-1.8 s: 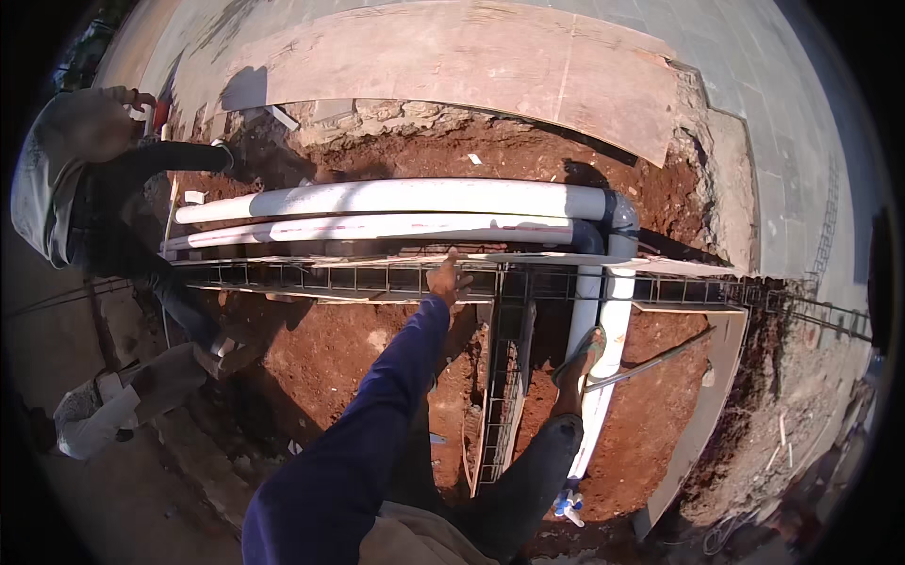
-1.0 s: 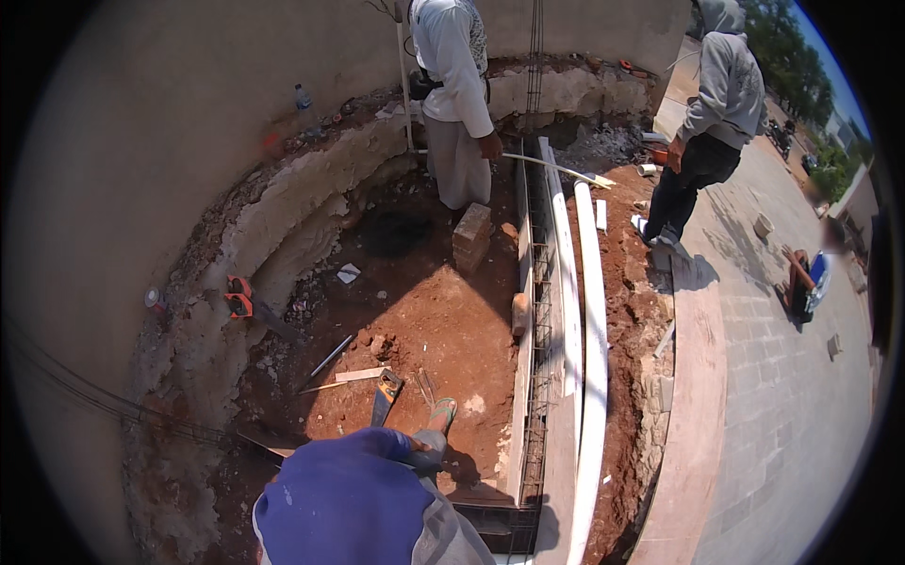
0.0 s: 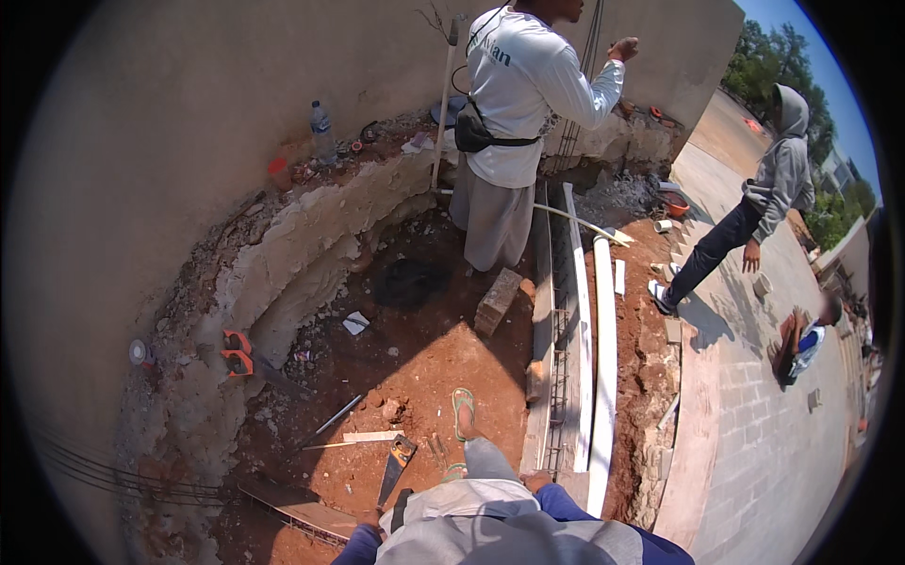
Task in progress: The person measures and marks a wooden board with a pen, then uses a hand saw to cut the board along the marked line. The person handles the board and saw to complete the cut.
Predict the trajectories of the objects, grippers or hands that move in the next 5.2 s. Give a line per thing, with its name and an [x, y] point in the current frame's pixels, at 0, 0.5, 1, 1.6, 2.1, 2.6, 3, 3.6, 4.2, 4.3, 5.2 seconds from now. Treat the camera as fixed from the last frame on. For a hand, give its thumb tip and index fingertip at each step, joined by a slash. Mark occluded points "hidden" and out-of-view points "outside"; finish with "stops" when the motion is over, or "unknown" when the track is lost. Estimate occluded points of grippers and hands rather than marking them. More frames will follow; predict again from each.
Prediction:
left hand: [377, 491]/[383, 496] [372, 390]/[372, 401] [382, 407]/[382, 415] [405, 391]/[401, 403] [479, 389]/[457, 399] [471, 384]/[455, 408] [466, 376]/[449, 406] [452, 361]/[433, 386] [341, 272]/[333, 287] [318, 270]/[312, 283] [326, 308]/[311, 304]
right hand: [518, 473]/[526, 475] [498, 382]/[492, 397] [522, 370]/[517, 385] [500, 398]/[500, 409] [520, 392]/[519, 399] [521, 355]/[520, 361] [520, 364]/[519, 368] [514, 349]/[513, 353] [473, 355]/[473, 361] [446, 344]/[447, 351] [387, 291]/[389, 291]

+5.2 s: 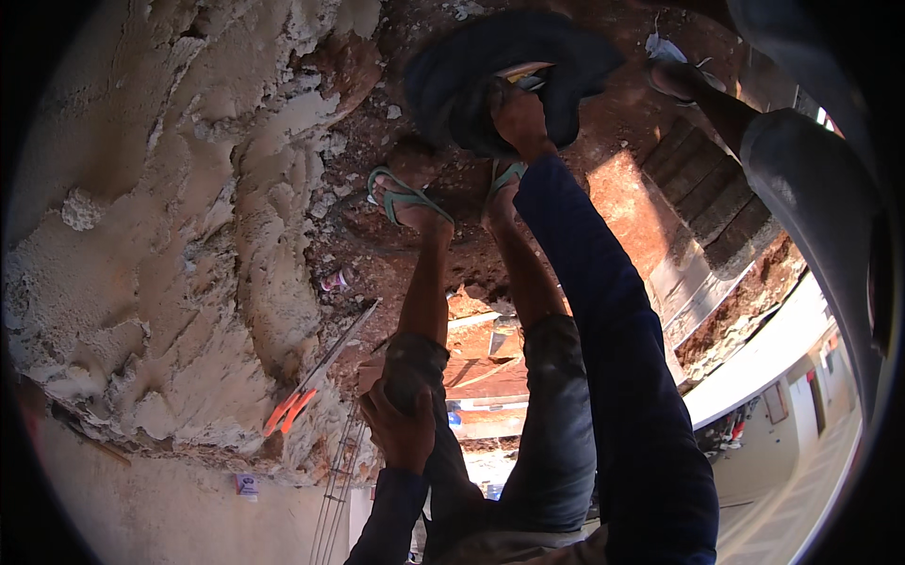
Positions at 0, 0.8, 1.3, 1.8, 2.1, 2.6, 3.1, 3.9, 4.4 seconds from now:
blue pencil: hidden hidden [539, 267] hidden outside [610, 475] [495, 459] [497, 459] [532, 453]
left hand: [423, 391]/[381, 378] [426, 386]/[385, 372] [441, 412]/[403, 369] unknown
right hand: [495, 102]/[497, 93] [538, 83]/[543, 87] [567, 329]/[539, 339] outside outside [600, 484]/[597, 478] [503, 452]/[501, 451] [506, 452]/[505, 450] [496, 454]/[485, 453]

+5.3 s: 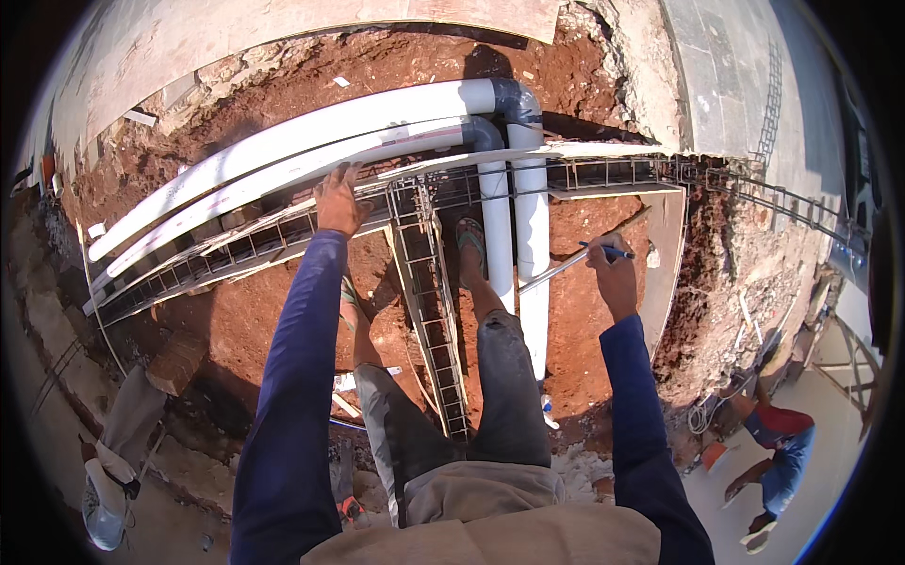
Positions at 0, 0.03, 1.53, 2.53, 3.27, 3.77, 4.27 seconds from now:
plywood board: [441, 162] [449, 159] [433, 185] [433, 187] [421, 190] [388, 187] [411, 171]
blue pencil: [608, 250] [610, 234] [486, 129] [492, 139] [493, 139] [426, 116] hidden
left hand: [365, 208]/[354, 168] [370, 199]/[362, 159] [377, 224]/[395, 193] [379, 229]/[395, 198] [385, 233]/[395, 200] [378, 211]/[393, 186] [374, 170]/[380, 165]
right hand: [594, 252]/[594, 254] [597, 236]/[596, 238] [473, 137]/[480, 144] [478, 146]/[485, 154] [483, 143]/[487, 150] [413, 127]/[421, 132] [458, 112]/[462, 102]

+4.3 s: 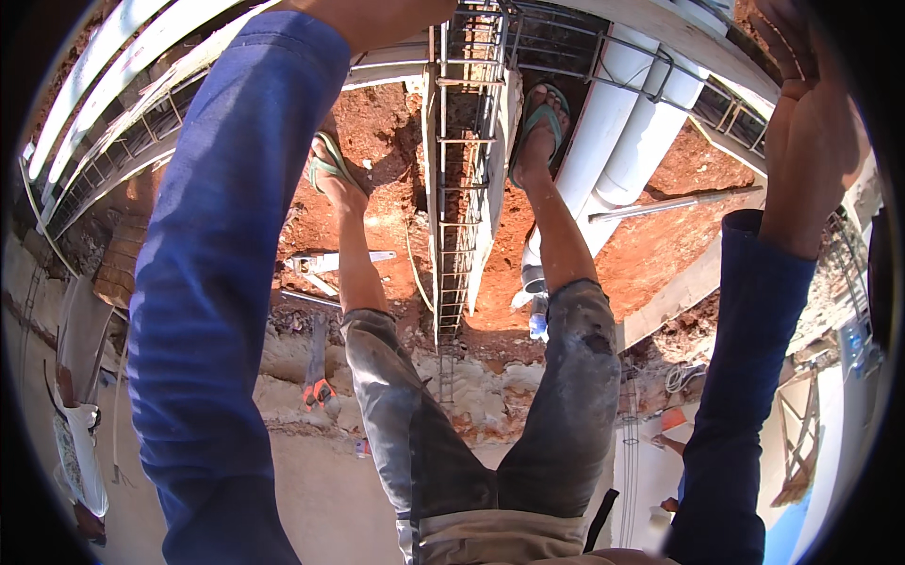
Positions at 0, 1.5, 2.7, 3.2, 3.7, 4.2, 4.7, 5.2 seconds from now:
plywood board: [544, 11] outside outside outside outside outside outside [571, 15]
blue pencil: hidden [539, 36] [540, 31] [521, 42] [468, 19] [467, 17] [488, 27] [667, 167]

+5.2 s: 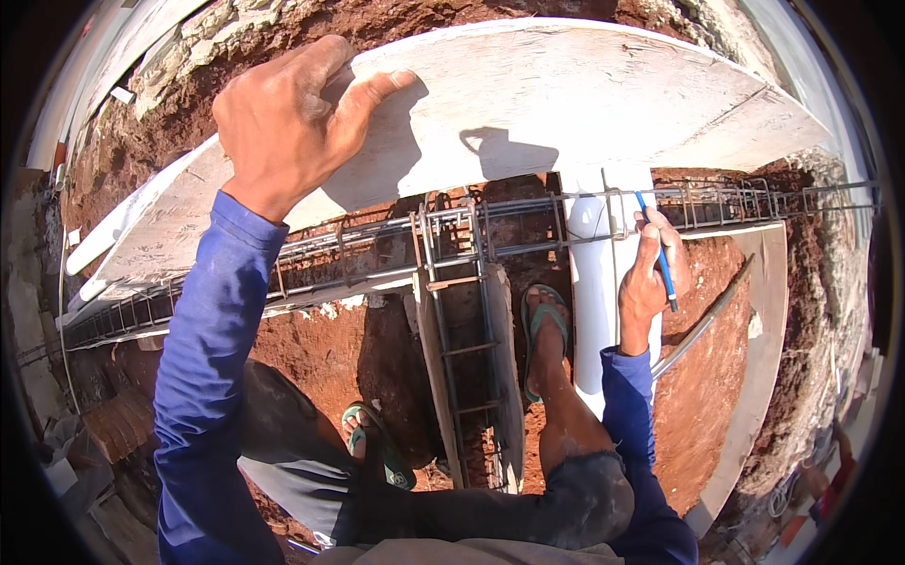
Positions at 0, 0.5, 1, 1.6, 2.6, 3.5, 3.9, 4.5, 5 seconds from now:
plywood board: [488, 110] [450, 219] [442, 240] [430, 240] [413, 240] [416, 201] [438, 147] [481, 53] [543, 52]
blue pencil: [658, 254] [601, 300] [526, 320] [526, 317] [457, 340] [730, 276] [744, 288] [728, 297] [722, 320]
left hand: [399, 77]/[342, 71] [418, 116]/[366, 105] [410, 137]/[381, 131] [409, 128]/[387, 123] [423, 126]/[393, 126] [338, 27]/[313, 28] unknown
right hand: [651, 226]/[650, 212] [568, 293]/[573, 285] [498, 320]/[500, 317] [499, 317]/[500, 316] [430, 339]/[434, 335] [727, 261]/[719, 257] [744, 275]/[739, 264] [719, 270]/[716, 269] [713, 288]/[710, 290]

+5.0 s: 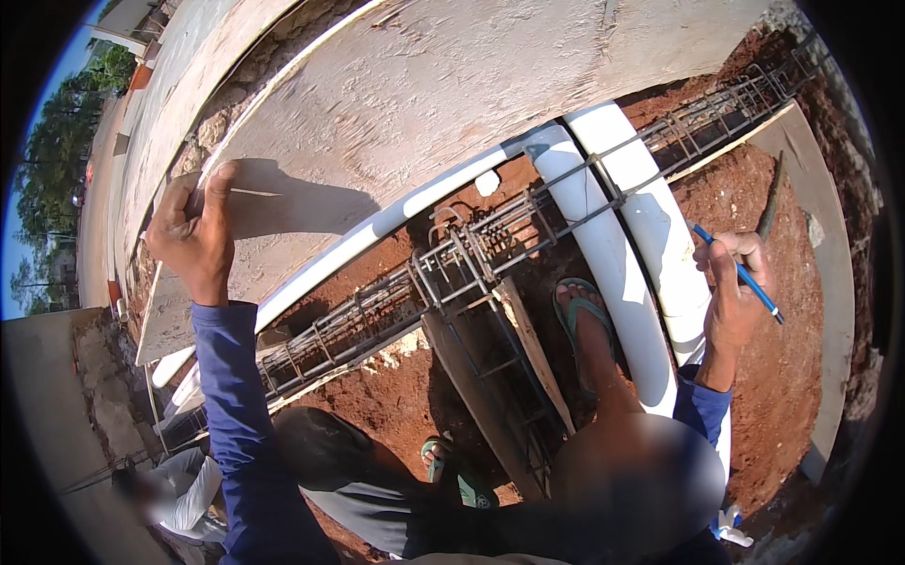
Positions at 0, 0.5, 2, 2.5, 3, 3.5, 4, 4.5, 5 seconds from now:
plywood board: [424, 92] [426, 82] [489, 324] [479, 330] [479, 330] [478, 306] [695, 301] hidden hidden
blue pencil: [738, 273] [715, 245] [755, 255] [577, 220] [597, 202] [799, 168] hidden outside hidden
left hand: [221, 166]/[206, 187] [187, 155]/[190, 173] [350, 425]/[353, 420] [386, 430]/[416, 414] [388, 432]/[418, 416] [336, 381]/[355, 359] [61, 365]/[67, 336] unknown
right hand: [714, 239]/[713, 243] [693, 215]/[690, 217] [727, 229]/[735, 224] [549, 223]/[549, 229] [568, 201]/[567, 209] [762, 134]/[747, 179] unknown

